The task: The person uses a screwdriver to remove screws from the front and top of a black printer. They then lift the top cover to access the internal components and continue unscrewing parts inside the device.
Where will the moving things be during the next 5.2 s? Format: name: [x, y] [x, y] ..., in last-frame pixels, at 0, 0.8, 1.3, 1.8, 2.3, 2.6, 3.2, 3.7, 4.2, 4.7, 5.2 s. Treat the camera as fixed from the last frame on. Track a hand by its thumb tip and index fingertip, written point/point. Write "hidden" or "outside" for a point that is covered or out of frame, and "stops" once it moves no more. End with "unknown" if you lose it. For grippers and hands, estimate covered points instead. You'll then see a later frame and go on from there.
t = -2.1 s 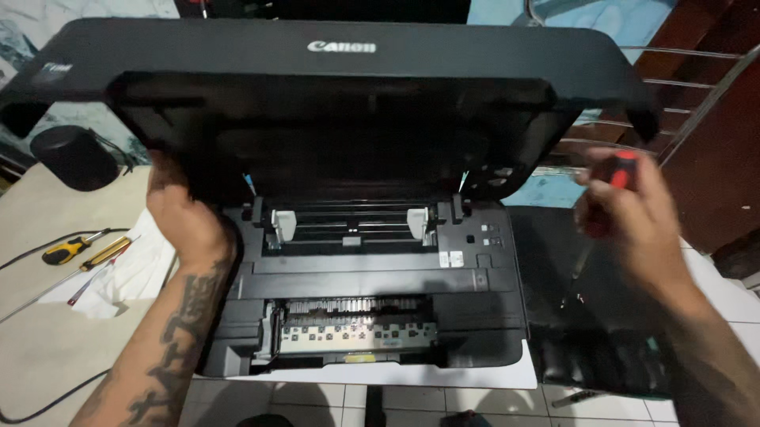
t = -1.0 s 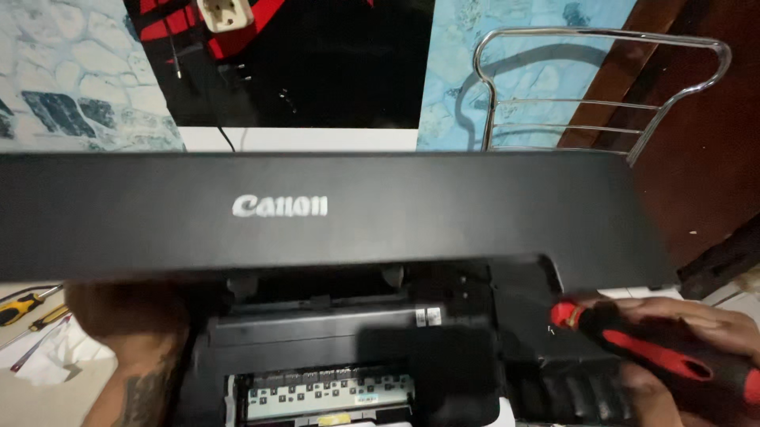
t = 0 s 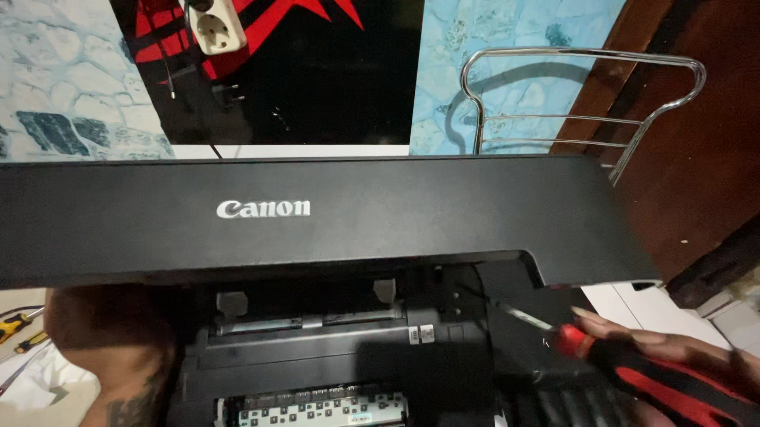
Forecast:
black Canon printer: [327, 302] [333, 303] [318, 287] [318, 276] stops
red and black screwdriver: [623, 365] [540, 311] [467, 245] [434, 214] [429, 208] [432, 210] [433, 211] [439, 206] stops
left hand: [106, 263]/[104, 254] [104, 259]/[105, 254] [124, 230]/[152, 237] [175, 218]/[190, 227] [178, 210]/[191, 231] [168, 215]/[138, 232] [434, 238]/[434, 233] [431, 237]/[431, 245] stops
right hand: [662, 400]/[619, 349] [533, 327]/[588, 290] [464, 266]/[495, 213] [426, 206]/[438, 170] [425, 180]/[427, 159] [436, 183]/[431, 159] [437, 184]/[430, 157] [430, 198]/[431, 151] stops

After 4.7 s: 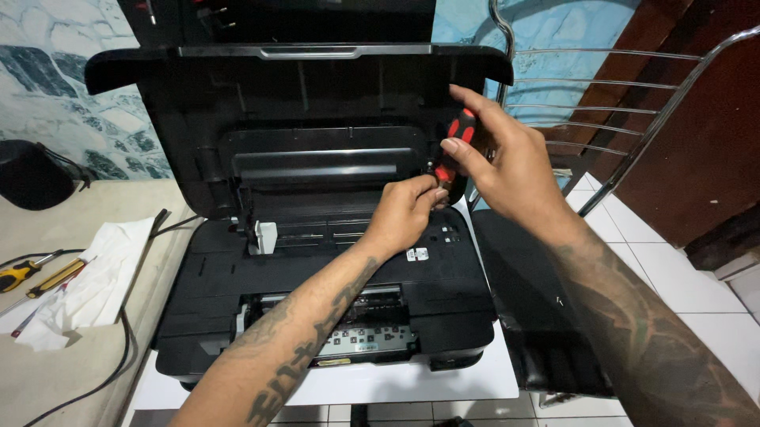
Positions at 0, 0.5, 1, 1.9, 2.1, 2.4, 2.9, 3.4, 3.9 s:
left hand: [442, 190]/[444, 200] [445, 191]/[445, 201] [449, 193]/[444, 207] [448, 198]/[441, 193] [452, 189]/[457, 189] [451, 191]/[434, 200] [445, 192]/[439, 187] [438, 196]/[441, 192] [447, 197]/[447, 188]
right hand: [444, 146]/[449, 88] [443, 140]/[453, 84] [466, 124]/[462, 86] [449, 120]/[452, 89] [449, 123]/[444, 86] [418, 146]/[442, 84] [416, 165]/[441, 134] [418, 175]/[446, 146] [422, 172]/[447, 150]

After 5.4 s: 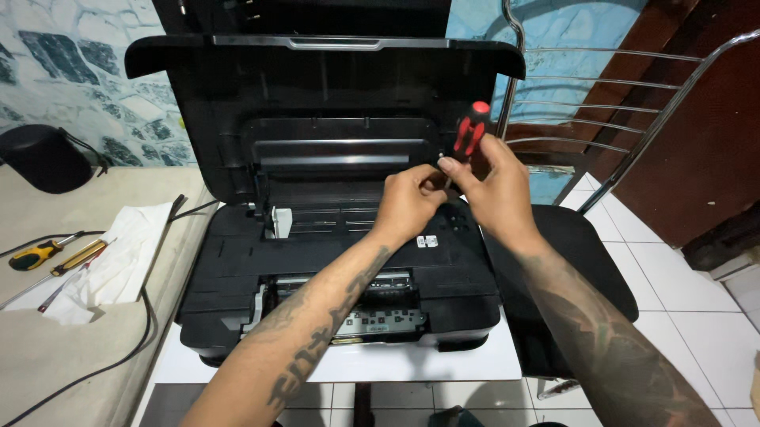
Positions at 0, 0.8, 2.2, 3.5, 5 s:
red and black screwdriver: [467, 141] [479, 141] [484, 139] outside [633, 193]
left hand: [445, 193]/[446, 183] [431, 190]/[439, 179] [412, 198]/[423, 188] [550, 263]/[543, 266] [446, 291]/[443, 263]
right hand: [441, 164]/[462, 140] [460, 162]/[476, 127] [464, 156]/[479, 125] [742, 169]/outside [592, 189]/[662, 177]

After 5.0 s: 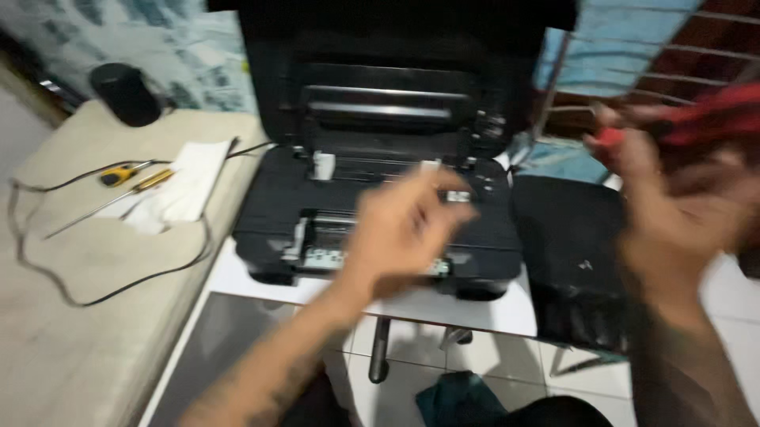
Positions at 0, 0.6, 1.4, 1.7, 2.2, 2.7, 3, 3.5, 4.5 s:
red and black screwdriver: [665, 130] [252, 42] [260, 69] [259, 70] [260, 69] [261, 70] [263, 70] [248, 77] [247, 77]
left hand: [467, 215]/[468, 192] [285, 120]/[288, 113] [292, 135]/[296, 132] [290, 135]/[294, 133] [289, 134]/[293, 132] [290, 135]/[293, 133] [289, 136]/[293, 134] [288, 135]/[292, 133] [294, 137]/[288, 140]
right hand: [624, 129]/[696, 112] [248, 68]/outside [257, 91]/[255, 17] [257, 93]/[255, 18] [255, 92]/[256, 18] [257, 93]/[257, 20] [258, 93]/[258, 21] [233, 47]/[243, 26] [227, 39]/[234, 25]

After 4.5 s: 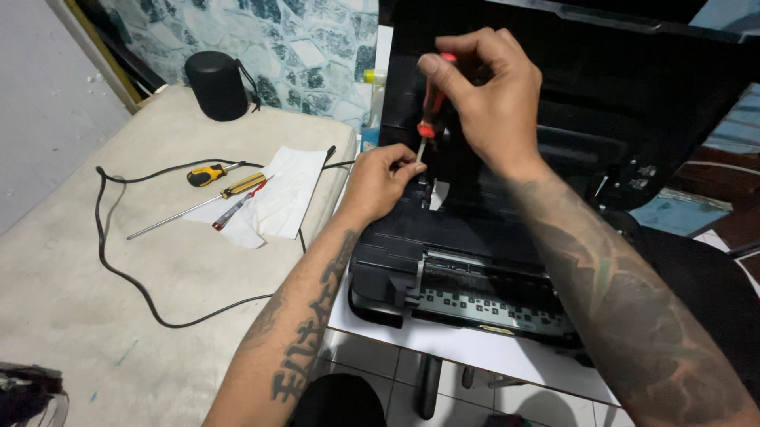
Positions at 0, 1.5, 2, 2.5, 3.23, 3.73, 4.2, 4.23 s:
red and black screwdriver: [432, 107] [432, 109] [424, 104] [422, 98] [435, 106] [446, 93] [479, 64] [485, 62]
left hand: [424, 166]/[414, 169] [429, 162]/[421, 166] [426, 155]/[417, 163] [426, 155]/[420, 162] [416, 161]/[416, 157] [400, 151]/[410, 148] [407, 159]/[417, 156] [409, 159]/[420, 156]
right hand: [425, 62]/[437, 48] [435, 69]/[445, 31] [422, 93]/[429, 64] [416, 107]/[424, 72] [401, 133]/[428, 116] [427, 117]/[442, 81] [452, 89]/[470, 66] [456, 86]/[473, 64]

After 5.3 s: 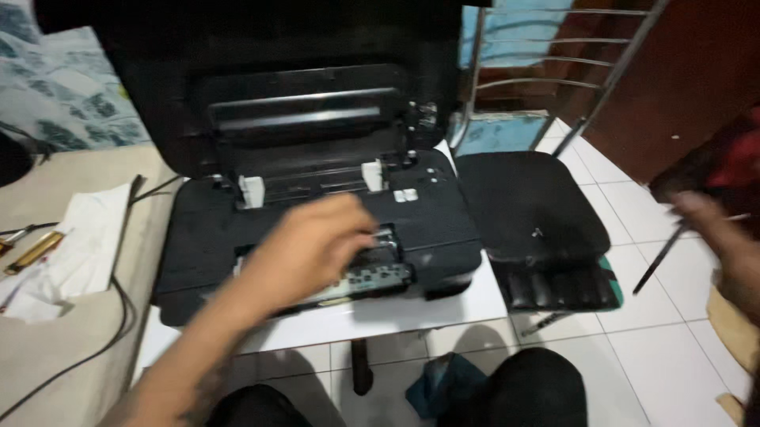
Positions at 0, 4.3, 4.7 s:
red and black screwdriver: [707, 190] [546, 213] [546, 213]
white paper tissue: [74, 247] [114, 208] [78, 186]
left hand: [374, 238]/[376, 238] [119, 229]/[92, 208] [46, 219]/[46, 198]
right hand: [660, 213]/[691, 186] [542, 306]/[534, 294] [544, 342]/[542, 329]

